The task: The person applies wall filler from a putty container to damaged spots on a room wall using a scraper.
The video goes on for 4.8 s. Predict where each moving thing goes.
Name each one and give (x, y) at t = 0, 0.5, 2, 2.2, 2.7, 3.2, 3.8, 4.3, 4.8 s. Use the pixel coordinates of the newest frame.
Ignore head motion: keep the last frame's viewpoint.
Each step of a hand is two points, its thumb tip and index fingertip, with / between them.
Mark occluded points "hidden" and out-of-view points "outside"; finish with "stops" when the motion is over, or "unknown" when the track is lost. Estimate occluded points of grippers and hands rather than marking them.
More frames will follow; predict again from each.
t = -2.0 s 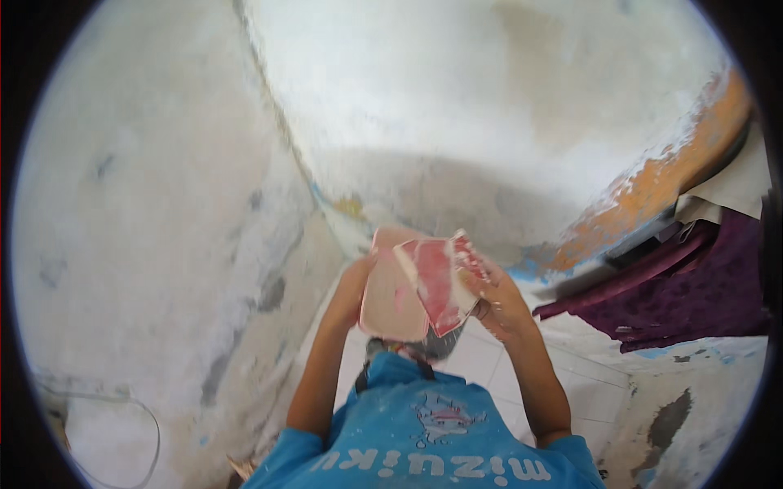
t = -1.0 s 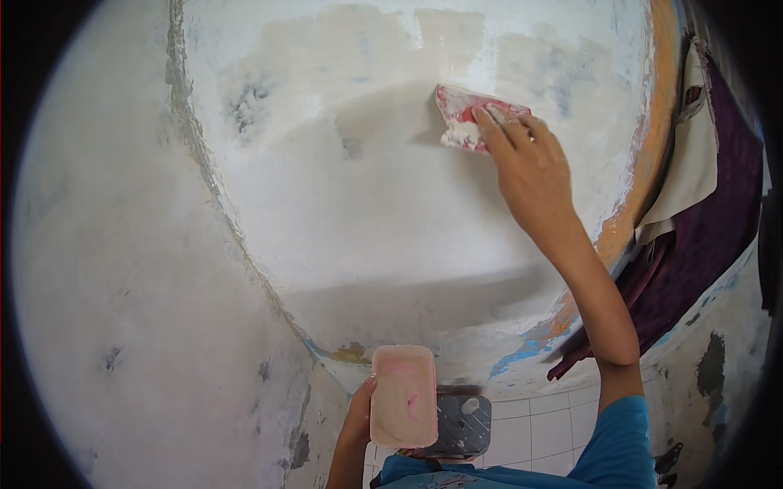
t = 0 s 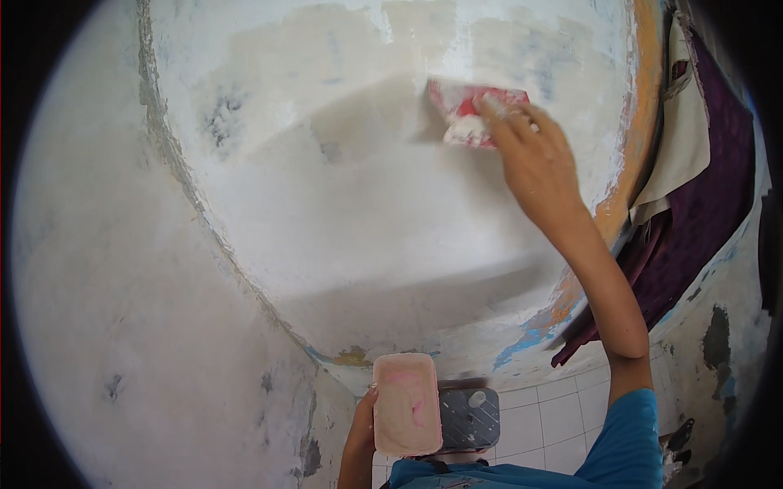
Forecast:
pink plastic putty container: (406, 405) (408, 401) (405, 402) (402, 403) (399, 402) (396, 403) (401, 399) (428, 377) (460, 395)
red plastic scraper: (476, 115) (468, 96) (444, 69) (430, 196) (432, 235) (508, 211) (483, 262) (507, 334) (527, 386)
left hand: (375, 386)/(397, 381) (376, 383)/(399, 379) (373, 382)/(398, 378) (371, 383)/(396, 378) (368, 383)/(391, 377) (365, 382)/(388, 375) (370, 380)/(394, 372) (395, 357)/(412, 352) (433, 372)/(442, 365)
right hand: (510, 151)/(489, 110) (494, 137)/(476, 92) (474, 106)/(457, 75) (457, 209)/(440, 180) (454, 255)/(440, 225) (524, 234)/(514, 200) (503, 281)/(495, 259) (520, 339)/(511, 338) (552, 383)/(538, 380)

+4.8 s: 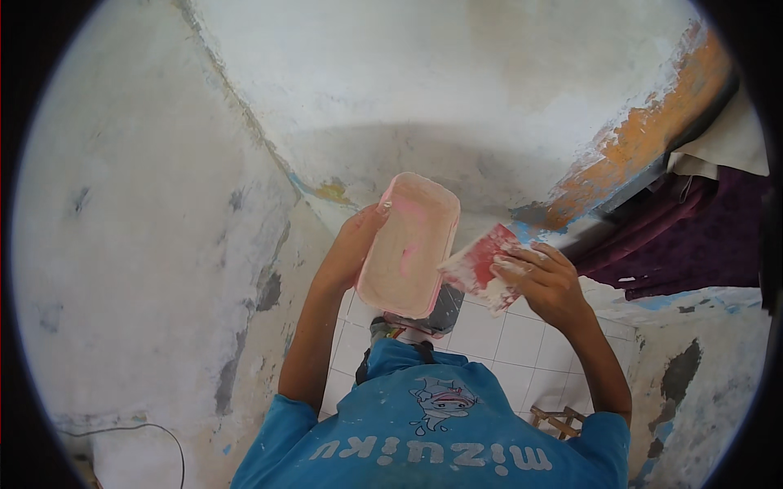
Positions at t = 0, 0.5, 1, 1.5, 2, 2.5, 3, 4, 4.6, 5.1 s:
pink plastic putty container: (409, 246) (446, 272) (447, 276) (446, 285) (443, 281) (424, 269) (400, 255) (369, 247) (363, 255) (361, 258)
red plastic scraper: (485, 267) (508, 260) (480, 308) (493, 274) (467, 315) (455, 307) (574, 78) (492, 53) (491, 92) (459, 91)
left hand: (384, 206)/(402, 207) (461, 244)/(427, 219) (460, 245)/(431, 226) (472, 259)/(440, 236) (463, 257)/(439, 238) (422, 240)/(412, 233) (374, 222)/(393, 228) (343, 214)/(364, 214) (337, 223)/(358, 224) (336, 224)/(356, 225)
right hand: (514, 279)/(498, 265) (522, 256)/(524, 245) (490, 289)/(482, 276) (503, 263)/(514, 259) (476, 301)/(475, 282) (468, 289)/(456, 280) (579, 101)/(594, 75) (511, 82)/(493, 41) (507, 120)/(501, 78) (474, 112)/(467, 78)

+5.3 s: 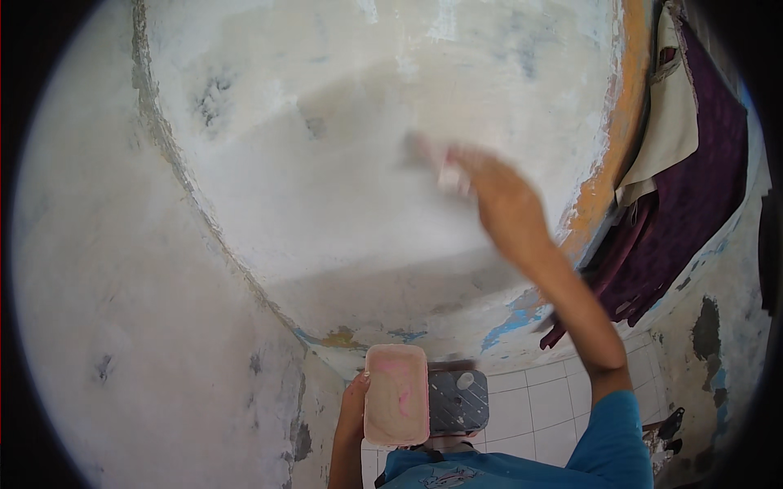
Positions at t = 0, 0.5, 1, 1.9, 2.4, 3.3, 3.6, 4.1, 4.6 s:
pink plastic putty container: (396, 395) (392, 396) (389, 402) (391, 419) (380, 421) (336, 394) (336, 394) (342, 391) (342, 383)
red plastic scraper: (449, 163) (428, 245) (421, 79) (416, 268) (391, 235) (375, 121) (372, 244) (376, 241) (391, 264)
left hand: (366, 372)/(383, 368) (361, 376)/(378, 371) (355, 384)/(371, 379) (356, 406)/(371, 397) (345, 406)/(362, 398) (300, 379)/(328, 369) (299, 378)/(327, 366) (306, 379)/(333, 370) (306, 374)/(330, 364)
right hand: (476, 187)/(460, 160) (439, 263)/(426, 239) (446, 106)/(426, 76) (421, 281)/(409, 257) (397, 254)/(386, 229) (382, 165)/(365, 128) (384, 250)/(368, 224) (388, 252)/(374, 224) (402, 276)/(390, 257)

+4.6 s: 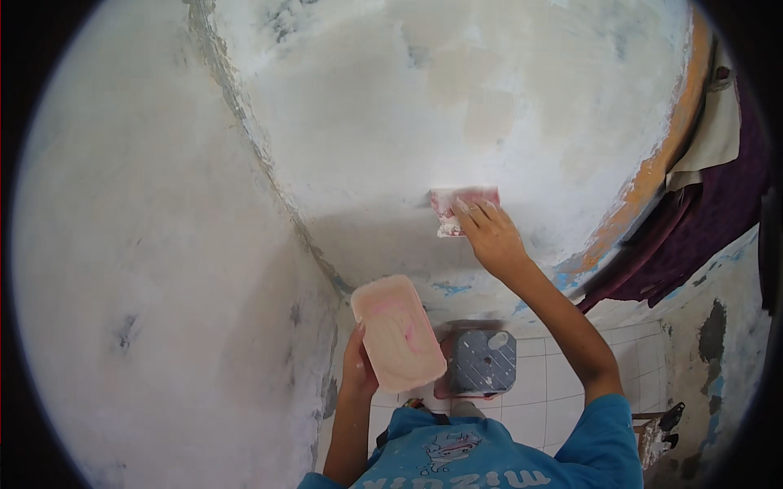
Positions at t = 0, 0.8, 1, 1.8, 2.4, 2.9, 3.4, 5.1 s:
pink plastic putty container: (398, 334) (461, 319) (462, 319) (499, 320) (507, 324) (493, 333) hidden (453, 338)
red plastic scraper: (462, 209) (497, 309) (517, 314) (534, 329) (514, 317) (512, 328) (491, 335) (507, 291)
left hand: (361, 323)/(385, 313) (428, 301)/(443, 291) (426, 298)/(440, 290) (501, 298)/(461, 294) (475, 331)/(477, 310) (463, 344)/(467, 320) unknown
right hand: (472, 223)/(462, 202) (529, 313)/(515, 307) (545, 323)/(531, 320) (539, 313)/(537, 305) (531, 330)/(526, 307) (525, 333)/(519, 318) (508, 343)/(500, 323) (526, 282)/(526, 276)

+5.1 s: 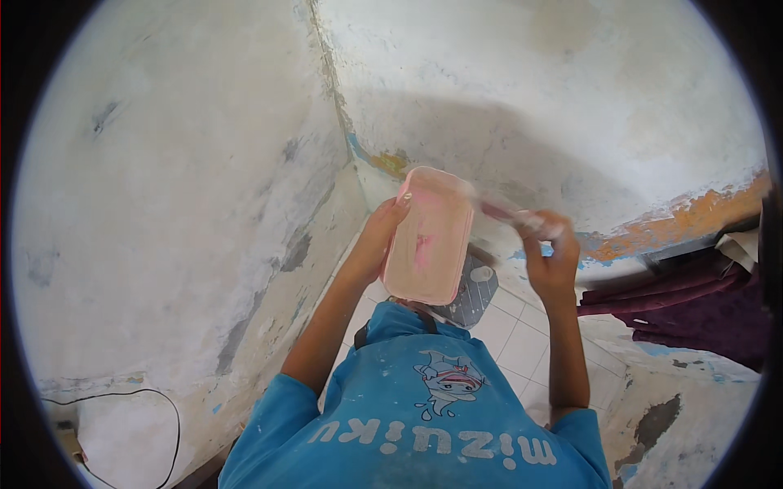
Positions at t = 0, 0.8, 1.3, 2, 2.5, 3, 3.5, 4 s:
pink plastic putty container: (428, 236) (432, 250) (440, 258) (428, 239) (414, 205) (405, 194) (404, 199) (395, 202)
red plastic scraper: (508, 214) (522, 222) (496, 268) (457, 292) (550, 118) (596, 14) outside (584, 22)
left hand: (401, 198)/(420, 199) (435, 208)/(424, 201) (469, 225)/(443, 215) (425, 207)/(423, 215) (384, 171)/(410, 173) (376, 157)/(403, 163) (378, 162)/(405, 172) (369, 167)/(396, 174)
right hand: (533, 216)/(537, 209) (533, 226)/(538, 213) (503, 254)/(510, 246) (468, 272)/(458, 271) (572, 131)/(567, 119) (597, 49)/(597, 9) (617, 26)/outside (587, 67)/(589, 24)

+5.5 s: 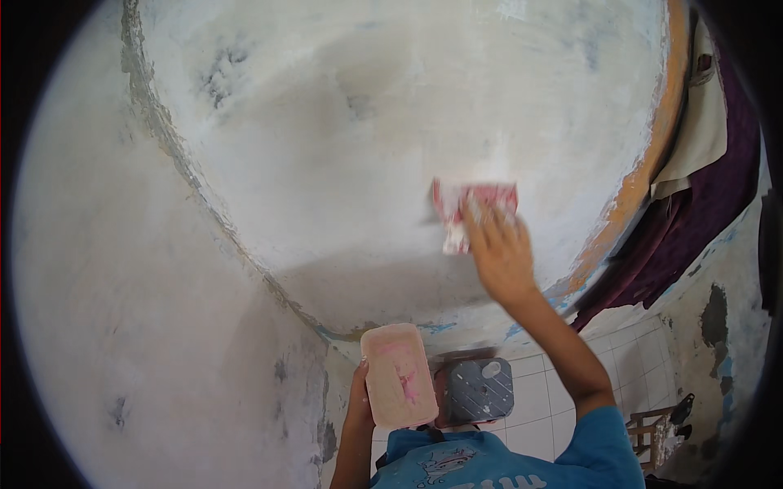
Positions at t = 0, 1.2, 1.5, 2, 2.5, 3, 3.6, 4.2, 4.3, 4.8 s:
pink plastic putty container: (399, 375) (414, 353) (422, 366) (415, 381) (406, 379) (408, 357) (415, 365) (474, 381) (474, 381) (459, 377)
red plastic scraper: (472, 213) (464, 331) (539, 226) (479, 249) (467, 261) (478, 331) (503, 367) (527, 345) (519, 362) (504, 405)
left hand: (363, 359)/(388, 349) (374, 336)/(395, 330) (387, 351)/(406, 344) (381, 367)/(402, 358) (372, 362)/(393, 355) (374, 332)/(394, 327) (392, 334)/(408, 331) (478, 349)/(448, 342) (483, 348)/(448, 343) (452, 355)/(439, 358)
right hand: (479, 235)/(470, 203) (481, 317)/(477, 319) (534, 251)/(534, 228) (486, 272)/(480, 242) (483, 274)/(476, 252) (495, 324)/(490, 324) (525, 371)/(510, 366) (529, 333)/(529, 319) (520, 352)/(519, 338) (503, 384)/(493, 385)

